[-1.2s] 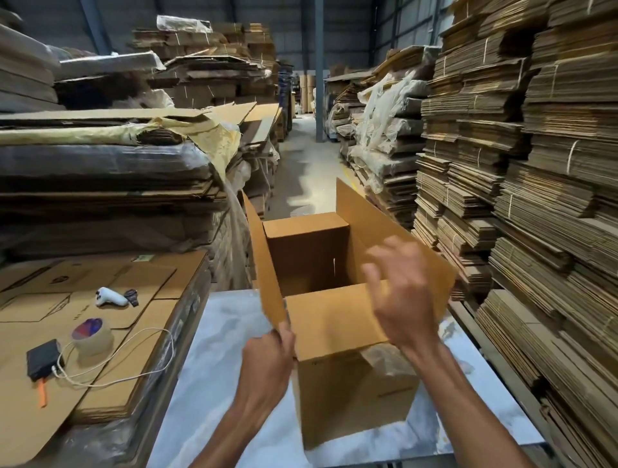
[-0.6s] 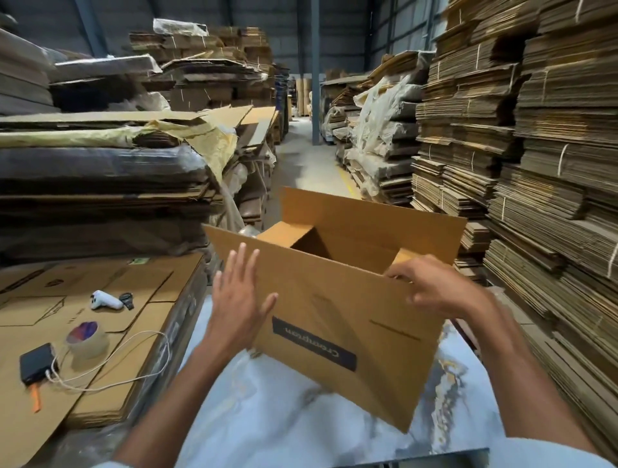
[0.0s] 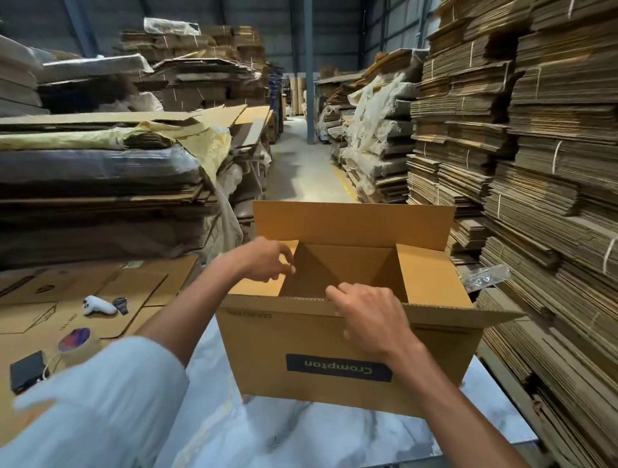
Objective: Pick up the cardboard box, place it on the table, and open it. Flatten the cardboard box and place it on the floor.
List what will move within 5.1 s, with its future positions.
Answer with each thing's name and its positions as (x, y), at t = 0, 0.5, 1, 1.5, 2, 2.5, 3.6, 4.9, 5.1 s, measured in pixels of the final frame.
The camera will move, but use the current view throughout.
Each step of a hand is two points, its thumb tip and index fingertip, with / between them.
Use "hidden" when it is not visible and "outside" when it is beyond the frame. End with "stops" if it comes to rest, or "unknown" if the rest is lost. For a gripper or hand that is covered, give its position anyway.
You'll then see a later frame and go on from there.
brown Crompton cardboard box: (350, 314) (350, 309) (339, 313) (336, 306) (336, 304) (340, 307) (329, 316) (311, 332) (308, 327)
left hand: (296, 267)/(291, 264) (261, 259)/(261, 252) (223, 268)/(233, 259) (209, 263)/(226, 253) (213, 261)/(226, 248) (210, 271)/(225, 267) (258, 359)/(251, 326) (263, 367)/(262, 363) (259, 359)/(258, 355)
right hand: (339, 320)/(333, 302) (343, 305)/(342, 295) (413, 302)/(417, 300) (483, 244)/(478, 250) (468, 238)/(487, 249) (386, 284)/(379, 280) (372, 261)/(368, 233) (355, 370)/(356, 363) (350, 357)/(354, 345)

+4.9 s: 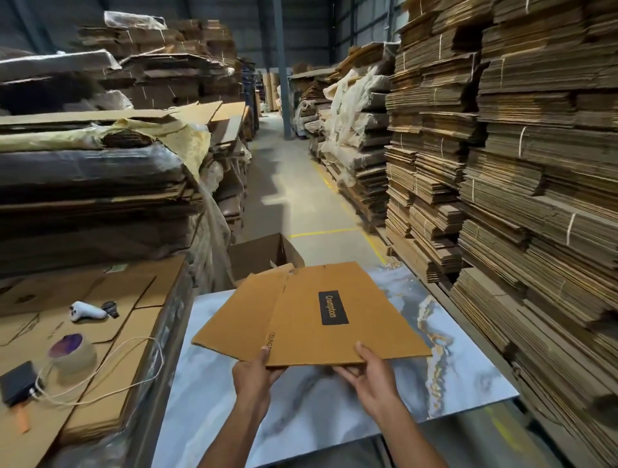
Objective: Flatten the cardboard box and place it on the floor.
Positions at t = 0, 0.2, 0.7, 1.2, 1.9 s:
brown Crompton cardboard box: (311, 315) (309, 310) (147, 326) hidden hidden
left hand: (268, 350)/(267, 347) (265, 343)/(263, 340) (86, 434)/(90, 431) unknown
right hand: (355, 346)/(355, 340) (350, 334)/(352, 324) (220, 338)/(224, 322) unknown

